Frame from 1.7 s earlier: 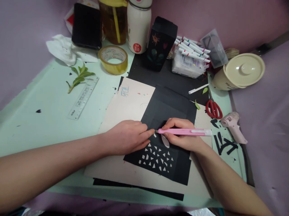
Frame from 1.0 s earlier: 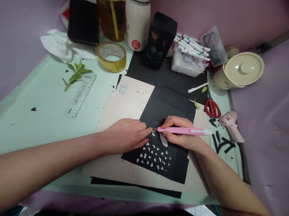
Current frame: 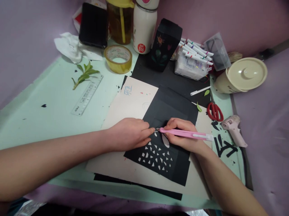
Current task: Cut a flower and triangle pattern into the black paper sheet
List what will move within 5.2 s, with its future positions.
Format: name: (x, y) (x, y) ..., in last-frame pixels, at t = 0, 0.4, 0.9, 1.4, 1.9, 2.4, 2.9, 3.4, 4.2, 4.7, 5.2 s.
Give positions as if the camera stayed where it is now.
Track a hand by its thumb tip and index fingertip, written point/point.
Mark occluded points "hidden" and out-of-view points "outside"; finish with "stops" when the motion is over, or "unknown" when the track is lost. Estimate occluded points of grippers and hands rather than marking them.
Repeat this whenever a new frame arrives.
pink craft knife: (186, 134) (186, 134) (186, 134) (185, 134) (186, 132) (186, 132) (185, 131) (184, 130) (184, 127) (183, 123) (185, 122)
left hand: (150, 139)/(152, 131) (149, 139)/(152, 131) (150, 138)/(150, 132) (150, 137)/(149, 132) (156, 128)/(153, 129) stops
right hand: (165, 133)/(165, 134) (166, 134)/(166, 134) (166, 133)/(166, 134) (165, 134)/(165, 133) (166, 133)/(166, 133) (167, 132)/(164, 132) (166, 131)/(164, 131) (166, 131)/(163, 131) (165, 130)/(164, 130) (165, 129)/(166, 129) (166, 126)/(167, 127)

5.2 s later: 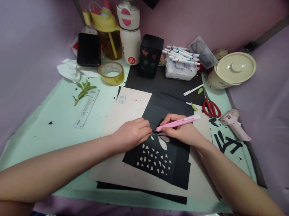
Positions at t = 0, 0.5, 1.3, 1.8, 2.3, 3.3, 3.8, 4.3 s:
pink craft knife: (178, 123) (177, 125) (177, 125) (178, 128) (178, 128) (180, 137) (179, 135) (175, 143)
left hand: (152, 133)/(150, 134) (148, 134)/(149, 134) (148, 135)/(151, 134) (152, 139)/(151, 135) stops
right hand: (161, 129)/(162, 129) (159, 126)/(161, 128) (160, 128)/(158, 129) (162, 131)/(158, 131) (160, 129)/(161, 132) (162, 131)/(165, 139) (162, 131)/(165, 138) (160, 134)/(161, 140)

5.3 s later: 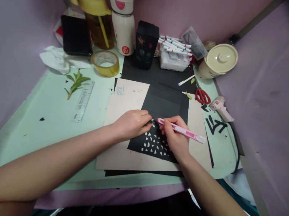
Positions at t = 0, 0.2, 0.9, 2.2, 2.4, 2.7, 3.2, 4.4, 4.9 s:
black paper sheet with cutouts: (162, 121) (162, 121) (162, 121) (151, 162) (150, 168) (151, 167) (160, 137) (156, 133) (156, 119)
pink craft knife: (181, 130) (181, 129) (183, 134) (184, 152) (191, 156) (197, 158) (221, 158) (223, 158) (236, 153)
left hand: (151, 123)/(149, 122) (150, 123)/(151, 119) (142, 115)/(153, 106) (118, 167)/(119, 147) (113, 195)/(134, 177) (129, 186)/(144, 179) (112, 188)/(119, 155) (192, 171)/(187, 140) (159, 150)/(156, 124)
right hand: (164, 120)/(164, 124) (168, 119)/(167, 114) (173, 121)/(170, 117) (171, 153)/(170, 141) (178, 155)/(177, 141) (184, 155)/(182, 142) (217, 148)/(215, 142) (221, 145)/(218, 140) (224, 135)/(222, 131)

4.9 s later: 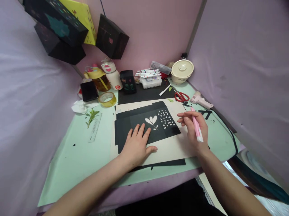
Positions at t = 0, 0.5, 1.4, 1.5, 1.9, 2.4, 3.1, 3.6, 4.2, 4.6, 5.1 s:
pink craft knife: (197, 126) (175, 109) (166, 120) (166, 121) (165, 120) (166, 120) (169, 116) (175, 106) (171, 108) (163, 109) (160, 101)
left hand: (156, 147)/(149, 128) (147, 131)/(141, 116) (148, 131)/(141, 117) (148, 131)/(141, 116) (147, 130)/(141, 116) (133, 120)/(130, 111) (129, 119)/(124, 111) (130, 119)/(125, 111) (128, 118)/(127, 112) (127, 120)/(128, 115) (127, 119)/(129, 118)
right hand: (185, 117)/(185, 115) (166, 109)/(164, 108) (161, 120)/(156, 118) (161, 120)/(156, 118) (161, 120)/(156, 117) (162, 120)/(157, 117) (163, 117)/(159, 112) (177, 109)/(168, 101) (174, 110)/(165, 105) (178, 109)/(167, 103) (167, 88)/(166, 89)

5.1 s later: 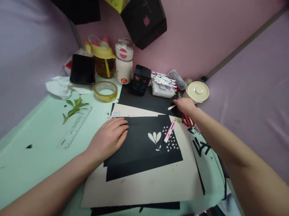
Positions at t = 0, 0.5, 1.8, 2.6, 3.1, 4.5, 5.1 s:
white pen: (174, 106) (213, 122) (171, 136) (169, 142) (168, 140) (164, 134) (163, 134)
left hand: (127, 131)/(129, 128) (127, 130)/(127, 131) (132, 140)/(135, 134) stops
right hand: (178, 105)/(176, 104) (196, 117)/(195, 121) (154, 134)/(156, 136) (153, 138)/(153, 141) (154, 135)/(152, 135) (152, 132)/(151, 136) (150, 132)/(149, 136)

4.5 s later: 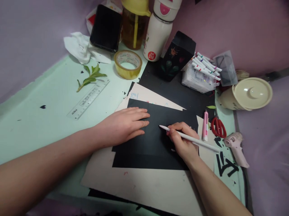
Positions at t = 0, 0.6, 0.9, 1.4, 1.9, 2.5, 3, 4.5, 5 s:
right hand: (172, 129)/(170, 133) (170, 129)/(168, 133) (170, 129)/(167, 132) (170, 128)/(168, 132) (170, 131)/(169, 137) (172, 142)/(174, 148) (171, 129)/(168, 131) (169, 134)/(169, 139) (171, 139)/(171, 145)

